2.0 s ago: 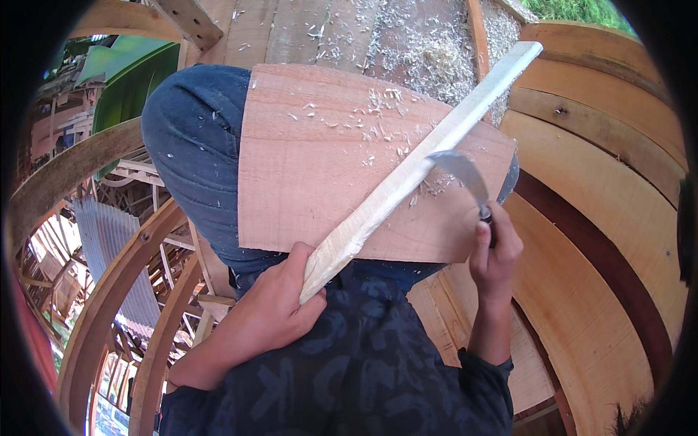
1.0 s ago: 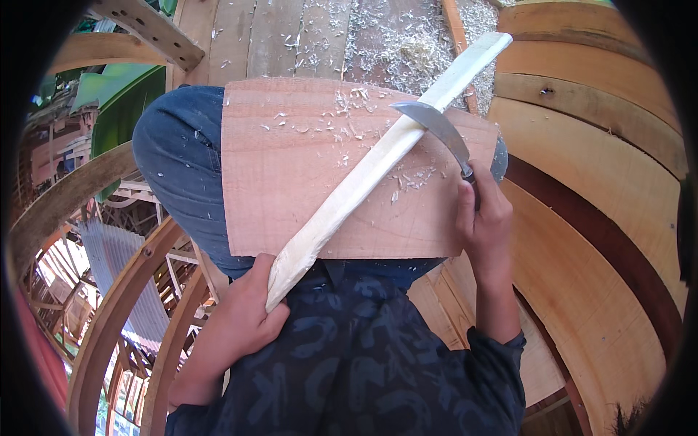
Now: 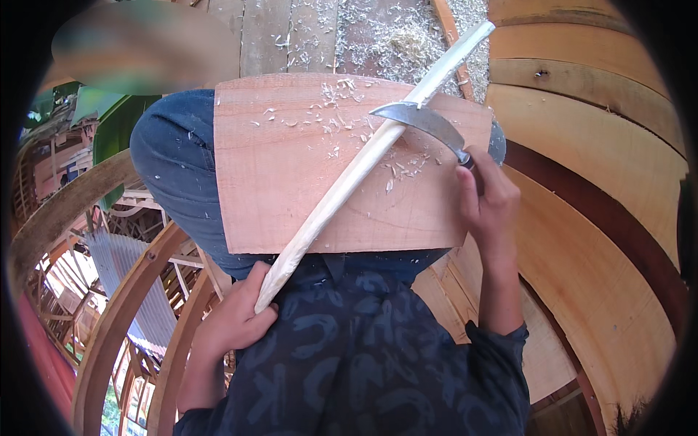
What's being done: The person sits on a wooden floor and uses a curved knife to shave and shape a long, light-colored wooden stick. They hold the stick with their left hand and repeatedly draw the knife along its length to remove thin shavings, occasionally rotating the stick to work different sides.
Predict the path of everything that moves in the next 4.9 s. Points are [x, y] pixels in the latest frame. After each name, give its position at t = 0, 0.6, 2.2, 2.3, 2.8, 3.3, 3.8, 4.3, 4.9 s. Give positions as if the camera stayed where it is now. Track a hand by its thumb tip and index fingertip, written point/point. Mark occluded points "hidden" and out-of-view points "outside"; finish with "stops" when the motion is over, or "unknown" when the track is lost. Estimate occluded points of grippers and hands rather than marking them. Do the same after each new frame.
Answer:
curved knife: [438, 128] [418, 140] [446, 139] [448, 135] [417, 150] [464, 139] [441, 135] [442, 128] [458, 125]
left hand: [272, 307]/[272, 278] [268, 306]/[273, 283] [260, 310]/[271, 287] stops
right hand: [442, 181]/[453, 162] [425, 191]/[438, 170] [447, 190]/[451, 185] [446, 197]/[449, 194] [450, 197]/[444, 215] [458, 200]/[460, 200] [459, 187]/[456, 204] [448, 190]/[450, 214] [464, 174]/[467, 187]

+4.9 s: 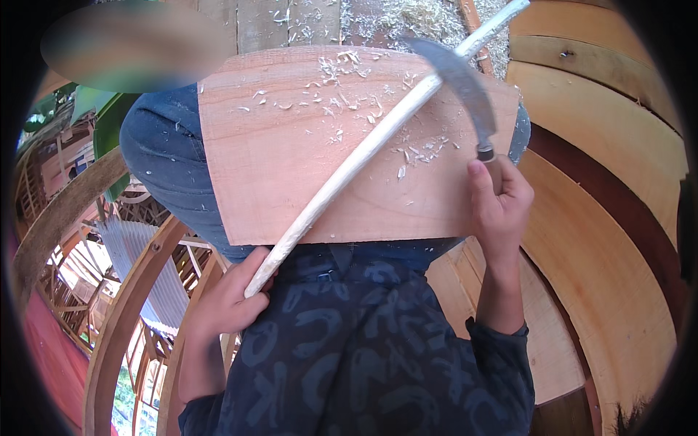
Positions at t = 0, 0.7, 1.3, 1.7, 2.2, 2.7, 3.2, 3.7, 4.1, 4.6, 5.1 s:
curved knife: [474, 100] [460, 107] [456, 105] [457, 108] [462, 102] [466, 102] [466, 101] [525, 95] [413, 141] [436, 119] [553, 96]
right hand: [483, 157]/[486, 171] [477, 165]/[476, 183] [456, 175]/[462, 203] [470, 168]/[474, 192] [464, 171]/[470, 200] [484, 157]/[484, 174] [466, 170]/[471, 198] [494, 163]/[496, 179] [445, 192]/[455, 216] [456, 187]/[463, 212] [507, 155]/[507, 168]

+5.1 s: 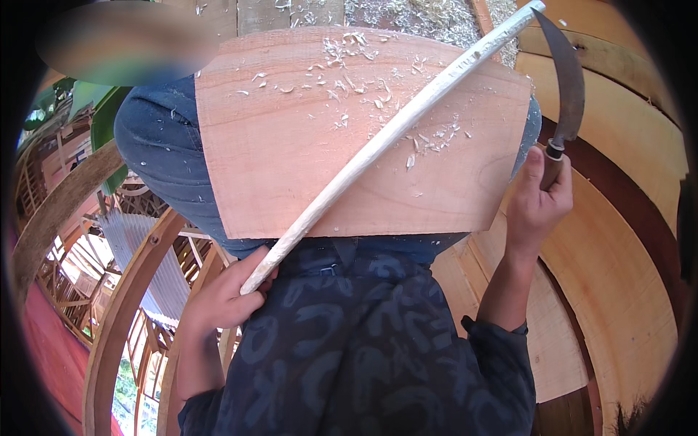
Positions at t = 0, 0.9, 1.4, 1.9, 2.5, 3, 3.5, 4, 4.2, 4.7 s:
long pale wooden stick: [386, 135] [383, 131] [382, 130] [381, 131] [376, 127] [377, 130] [370, 126] [379, 130] [384, 133] [388, 134]
curved knife: [570, 89] [485, 87] [489, 83] [521, 87] [531, 80] [487, 88] [454, 99] [439, 108] [437, 113] [547, 85]
right hand: [524, 147]/[523, 161] [483, 165]/[482, 192] [494, 156]/[490, 183] [505, 159]/[502, 172] [504, 148]/[508, 155] [491, 159]/[492, 186] [487, 155]/[493, 180] [481, 160]/[490, 189] [476, 161]/[484, 189] [525, 148]/[515, 166]

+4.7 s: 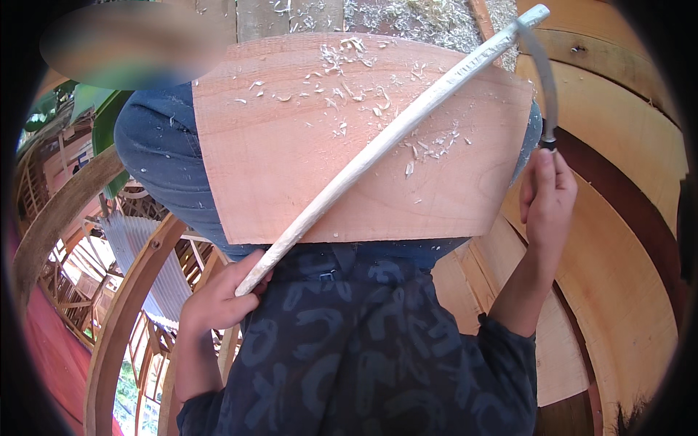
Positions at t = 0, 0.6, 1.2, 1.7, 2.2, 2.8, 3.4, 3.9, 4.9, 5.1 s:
long pale wooden stick: [387, 137] [395, 148] [406, 154] [409, 149] [409, 146] [404, 147] [397, 150] [398, 141] stops
curved knife: [548, 87] [463, 140] [465, 154] [573, 103] [490, 128] [547, 112] [584, 96] [502, 100] [524, 80] [459, 125]
left hand: [254, 301]/[265, 279] [283, 290]/[266, 258] [292, 283]/[270, 260] [286, 291]/[268, 267] [281, 292]/[266, 270] [269, 300]/[263, 272] stops
right hand: [525, 151]/[515, 170] [465, 201]/[473, 190] [477, 188]/[490, 179] [563, 148]/[561, 151] [502, 166]/[516, 160] [538, 160]/[540, 157] [569, 139]/[568, 143] [512, 141]/[526, 138] [513, 136]/[526, 132] [499, 145]/[511, 138]

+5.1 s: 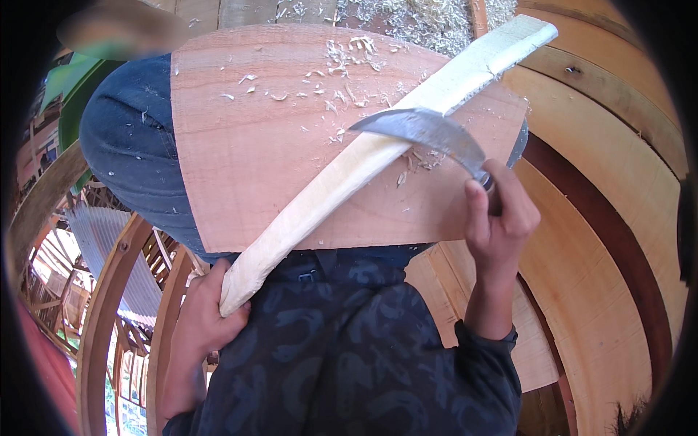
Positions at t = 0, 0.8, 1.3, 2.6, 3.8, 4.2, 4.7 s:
long pale wooden stick: [381, 144] [375, 132] [372, 128] [348, 157] [374, 152] [380, 152] [375, 157]
curved knife: [449, 138] [444, 128] [539, 97] [407, 166] [457, 132] [540, 108] [491, 91]
left hand: [248, 309]/[236, 278] [246, 299]/[235, 270] [240, 297]/[227, 269] [295, 291]/[268, 264] [304, 291]/[271, 268] [299, 299]/[270, 273] [301, 310]/[292, 270]
right hand: [487, 163]/[499, 156] [466, 170]/[483, 163] [519, 140]/[523, 142] [425, 202]/[450, 209] [457, 168]/[478, 183] [526, 147]/[525, 174] [494, 131]/[505, 159]

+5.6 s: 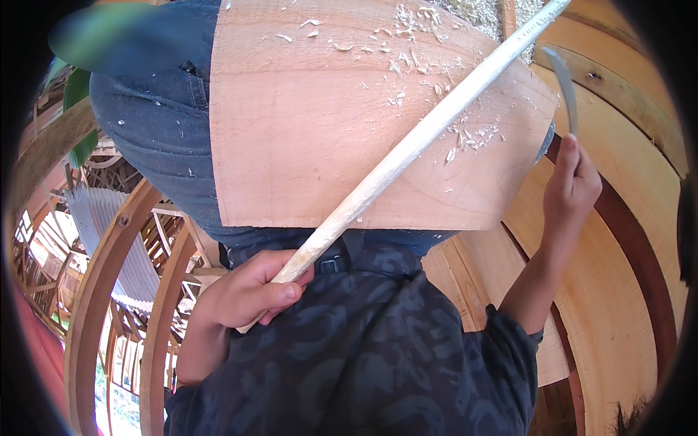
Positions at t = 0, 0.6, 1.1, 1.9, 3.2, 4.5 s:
long pale wooden stick: [412, 145] [403, 135] [401, 141] [418, 146] [425, 142] [422, 121]
curved knife: [568, 96] [467, 103] [447, 124] [452, 165] [489, 134] [451, 134]
left hand: [301, 289]/[296, 294] [289, 271]/[295, 288] [287, 275]/[295, 289] [326, 287]/[290, 262] [327, 285]/[294, 256] [300, 256]/[288, 229]
right hand: [560, 132]/[555, 157] [498, 119]/[518, 143] [458, 156]/[490, 171] [467, 182]/[498, 199] [487, 161]/[511, 179] [457, 166]/[488, 193]

